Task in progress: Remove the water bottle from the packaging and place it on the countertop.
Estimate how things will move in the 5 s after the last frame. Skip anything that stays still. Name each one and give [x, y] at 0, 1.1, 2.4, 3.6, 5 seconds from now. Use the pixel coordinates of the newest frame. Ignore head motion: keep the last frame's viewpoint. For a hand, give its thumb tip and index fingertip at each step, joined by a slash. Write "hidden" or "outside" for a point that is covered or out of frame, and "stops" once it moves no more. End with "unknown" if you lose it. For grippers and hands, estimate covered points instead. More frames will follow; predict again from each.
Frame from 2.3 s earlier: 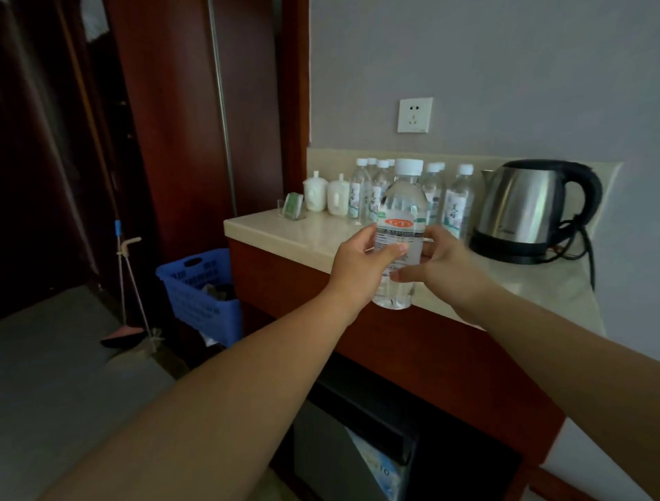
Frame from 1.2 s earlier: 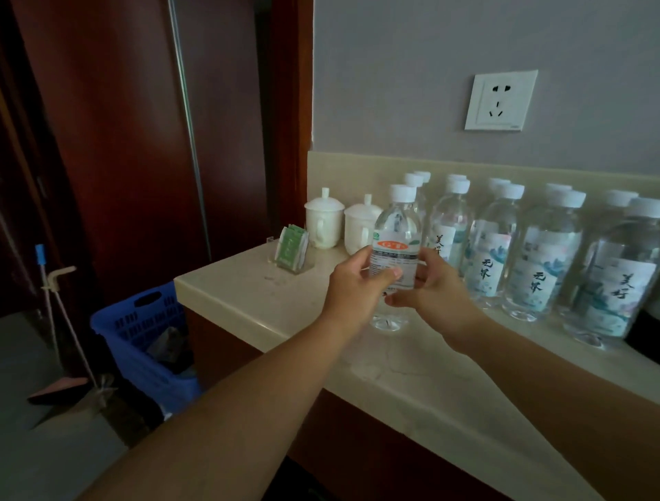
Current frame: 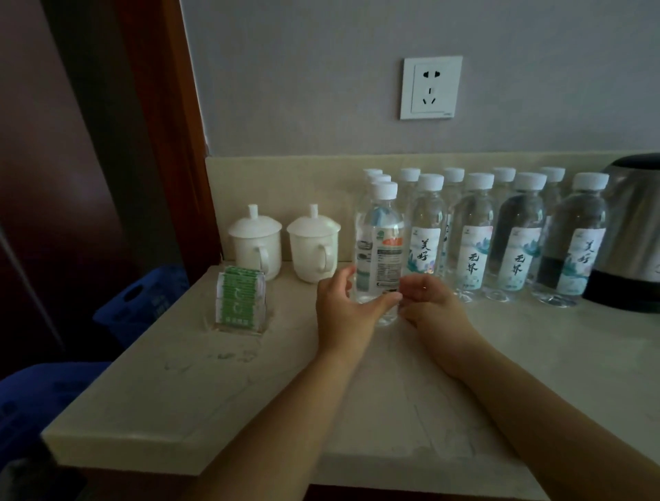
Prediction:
left hand: [397, 292]/[359, 261] [385, 294]/[357, 264] [389, 316]/[390, 304] outside outside
right hand: [404, 316]/[394, 289] [416, 314]/[402, 274] [460, 327]/[461, 309] outside outside

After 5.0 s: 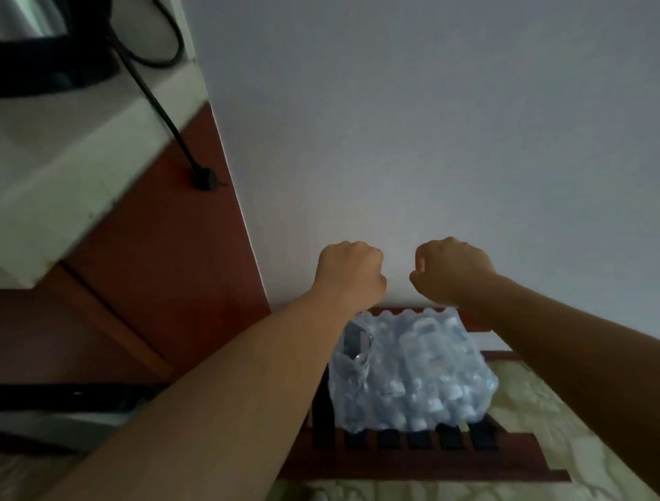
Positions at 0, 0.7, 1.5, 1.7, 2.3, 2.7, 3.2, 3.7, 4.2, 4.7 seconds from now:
clear water bottle with white cap: hidden hidden hidden hidden hidden [356, 341] [346, 323] [339, 242] outside hidden
plastic-wrapped pack of water bottles: [410, 372] [410, 372] [414, 376] [414, 376] [410, 372] [410, 367] [401, 385] stops
left hand: [376, 265]/[368, 272] [364, 346]/[361, 351] unknown
right hand: [416, 266]/[418, 263] [391, 342]/[392, 344] [391, 356]/[390, 347] [392, 357]/[391, 350] [387, 355]/[387, 350] [393, 353]/[391, 347] [351, 333]/[350, 345] [334, 263]/[332, 270] [5, 287]/[48, 253] unknown

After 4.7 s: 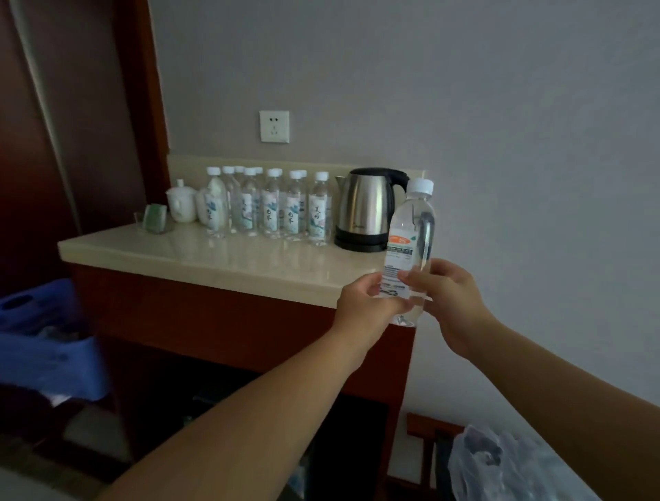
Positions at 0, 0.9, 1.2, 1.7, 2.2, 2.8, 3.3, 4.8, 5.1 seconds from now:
clear water bottle with white cap: [408, 253] [272, 218] [267, 206] [240, 204] stops
left hand: [414, 298]/[403, 269] [283, 250]/[280, 230] [277, 237]/[274, 220] [250, 234]/[251, 218] [249, 231]/[250, 218] [232, 236]/[237, 216] [226, 233]/[235, 212] stops
right hand: [399, 277]/[402, 267] [267, 242]/[273, 221] [263, 228]/[269, 210] [237, 224]/[243, 207] [240, 228]/[243, 210] [241, 230]/[243, 217] [245, 234]/[246, 221] [244, 237]/[250, 224] [240, 236]/[252, 227]

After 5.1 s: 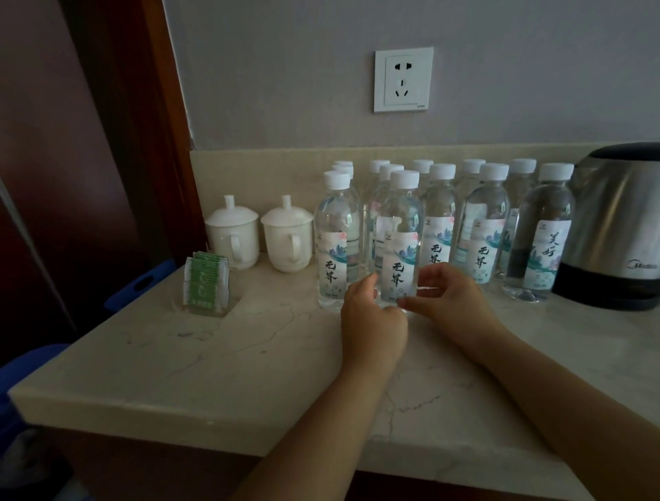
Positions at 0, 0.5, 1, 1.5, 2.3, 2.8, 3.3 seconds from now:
left hand: [381, 311]/[376, 266] [394, 310]/[383, 272] [625, 391]/[597, 343] outside outside outside outside
right hand: [395, 304]/[411, 281] [443, 313]/[447, 289] outside outside outside outside outside

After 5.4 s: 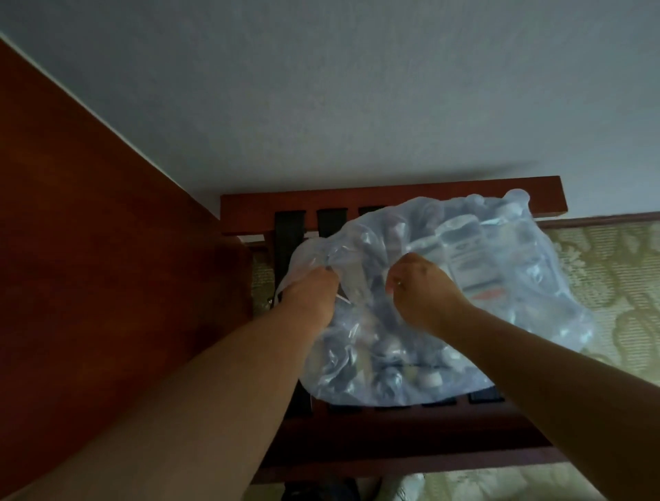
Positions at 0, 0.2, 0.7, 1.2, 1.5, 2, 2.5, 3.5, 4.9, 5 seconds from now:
clear water bottle with white cap: hidden hidden [372, 356] outside hidden hidden hidden hidden hidden hidden
plastic-wrapped pack of water bottles: [433, 300] [430, 290] [424, 272] [416, 247] stops
left hand: [329, 293]/[325, 282] [339, 316]/[332, 303] [374, 335]/[328, 280] [363, 437]/[309, 408] outside unknown
right hand: [399, 276]/[387, 279] [398, 289]/[385, 283] [419, 372]/[404, 348] [392, 417]/[373, 389] outside unknown

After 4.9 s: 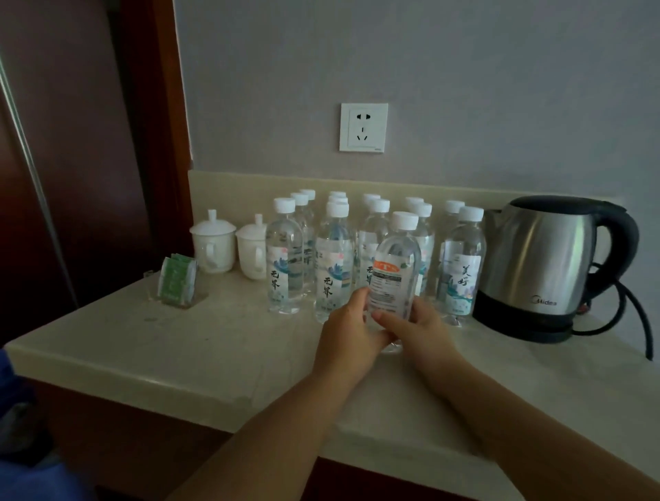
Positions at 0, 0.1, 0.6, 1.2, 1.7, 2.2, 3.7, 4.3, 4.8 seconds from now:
clear water bottle with white cap: [394, 281] [392, 279] [386, 271] [381, 267] [382, 267] [377, 267] [377, 270] [377, 270] hidden
left hand: [401, 327]/[370, 282] [400, 322]/[370, 280] [363, 323]/[366, 297] [371, 339]/[365, 278] [368, 330]/[365, 282] [362, 328]/[359, 282] [461, 351]/[463, 352] outside outside
right hand: [374, 317]/[378, 296] [382, 321]/[377, 297] [379, 325]/[378, 295] [401, 325]/[393, 303] [407, 326]/[397, 293] [408, 325]/[395, 294] [545, 373]/[543, 367] outside outside

